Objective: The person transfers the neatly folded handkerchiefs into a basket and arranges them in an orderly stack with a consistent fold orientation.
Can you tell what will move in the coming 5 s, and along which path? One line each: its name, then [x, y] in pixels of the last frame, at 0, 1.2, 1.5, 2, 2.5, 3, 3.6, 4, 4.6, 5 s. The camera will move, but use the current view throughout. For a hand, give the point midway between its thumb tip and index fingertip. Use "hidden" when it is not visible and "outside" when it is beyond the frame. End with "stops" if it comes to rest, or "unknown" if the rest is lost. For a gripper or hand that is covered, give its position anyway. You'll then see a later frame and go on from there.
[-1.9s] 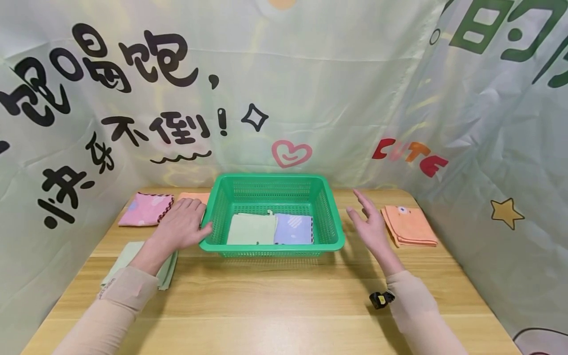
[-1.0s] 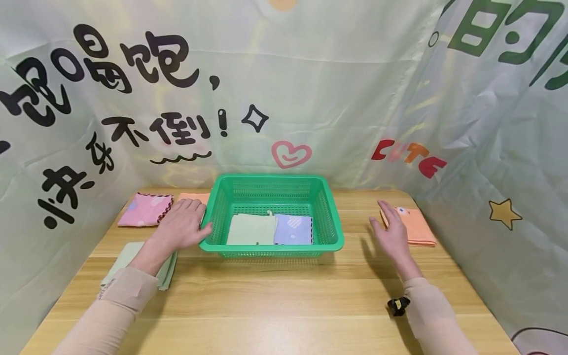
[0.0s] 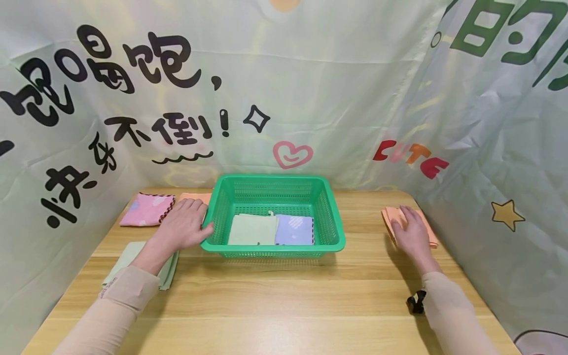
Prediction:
orange bear-face handkerchief: [405, 223] [408, 227] [408, 227] [408, 227] [409, 229] [403, 227] [400, 222] [397, 217] [392, 208] [386, 202]
right hand: [404, 213] [424, 228] [424, 230] [424, 232] [424, 234] [423, 230] [420, 221] [416, 215] [409, 207] [404, 201]

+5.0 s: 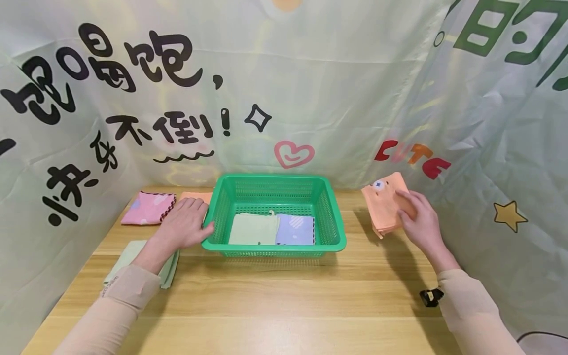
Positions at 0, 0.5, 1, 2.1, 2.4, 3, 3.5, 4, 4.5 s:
orange bear-face handkerchief: [387, 202] [380, 196] [370, 190] [340, 180] [329, 182] [313, 194] [302, 210] [297, 222] [299, 226]
right hand: [405, 202] [397, 197] [389, 190] [359, 180] [348, 182] [330, 194] [316, 208] [312, 219] [312, 225]

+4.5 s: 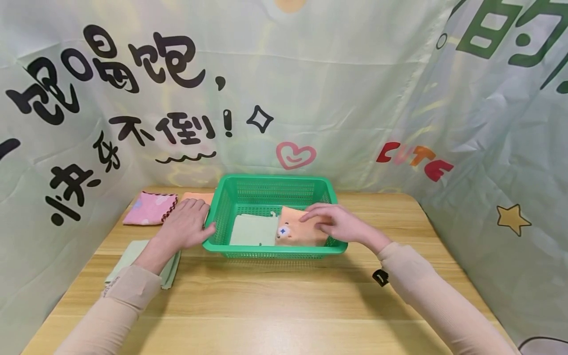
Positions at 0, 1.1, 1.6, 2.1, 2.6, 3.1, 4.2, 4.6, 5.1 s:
left hand: [212, 221] [212, 220] [212, 220] [212, 219] [212, 220] [212, 220] [213, 217] [212, 218] [193, 210]
right hand: [314, 226] [309, 217] [308, 213] [307, 213] [304, 218] [308, 211] [341, 216] stops

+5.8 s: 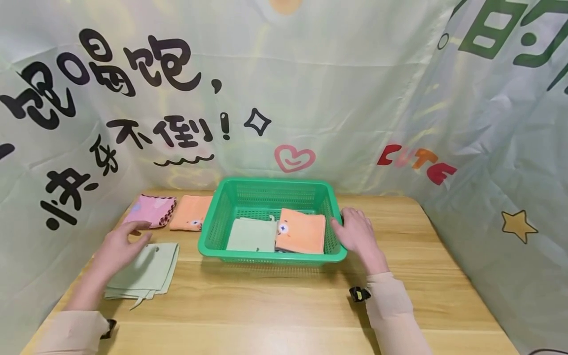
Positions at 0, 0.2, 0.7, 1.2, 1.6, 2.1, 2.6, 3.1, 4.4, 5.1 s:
pale green handkerchief: [144, 269] [144, 269] [144, 269] [142, 268] [142, 268] [147, 267] [150, 262] [152, 250] [165, 206] [192, 196]
left hand: [153, 229] [150, 237] [142, 257] [142, 256] [142, 254] [143, 246] [145, 241] [144, 232] [148, 191] [176, 182]

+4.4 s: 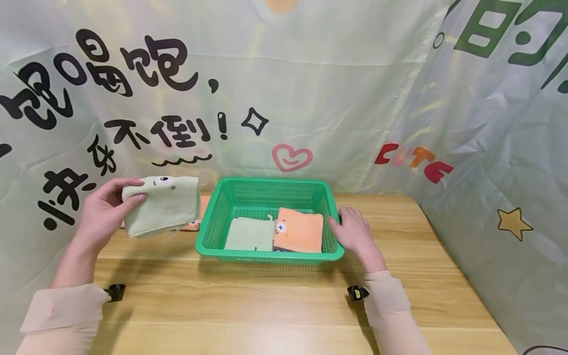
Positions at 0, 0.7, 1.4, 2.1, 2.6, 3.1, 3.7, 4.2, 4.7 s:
pale green handkerchief: [162, 205] [189, 195] [218, 201] [240, 217] [245, 226] [247, 231] stops
left hand: [145, 191] [173, 181] [203, 188] [229, 205] [237, 215] stops

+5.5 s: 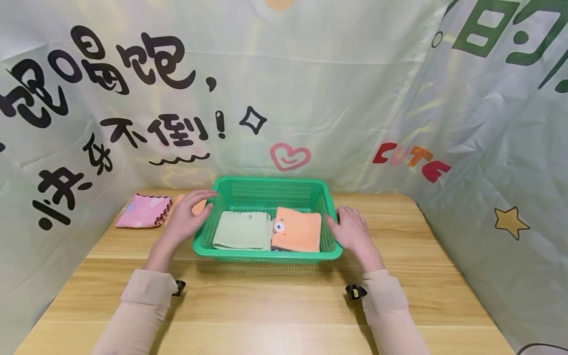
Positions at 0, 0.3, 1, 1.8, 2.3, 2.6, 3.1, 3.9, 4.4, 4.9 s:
left hand: [217, 201] [202, 197] [178, 203] [179, 213] [181, 216] [181, 218] [183, 217] [184, 210] [181, 207] [176, 203]

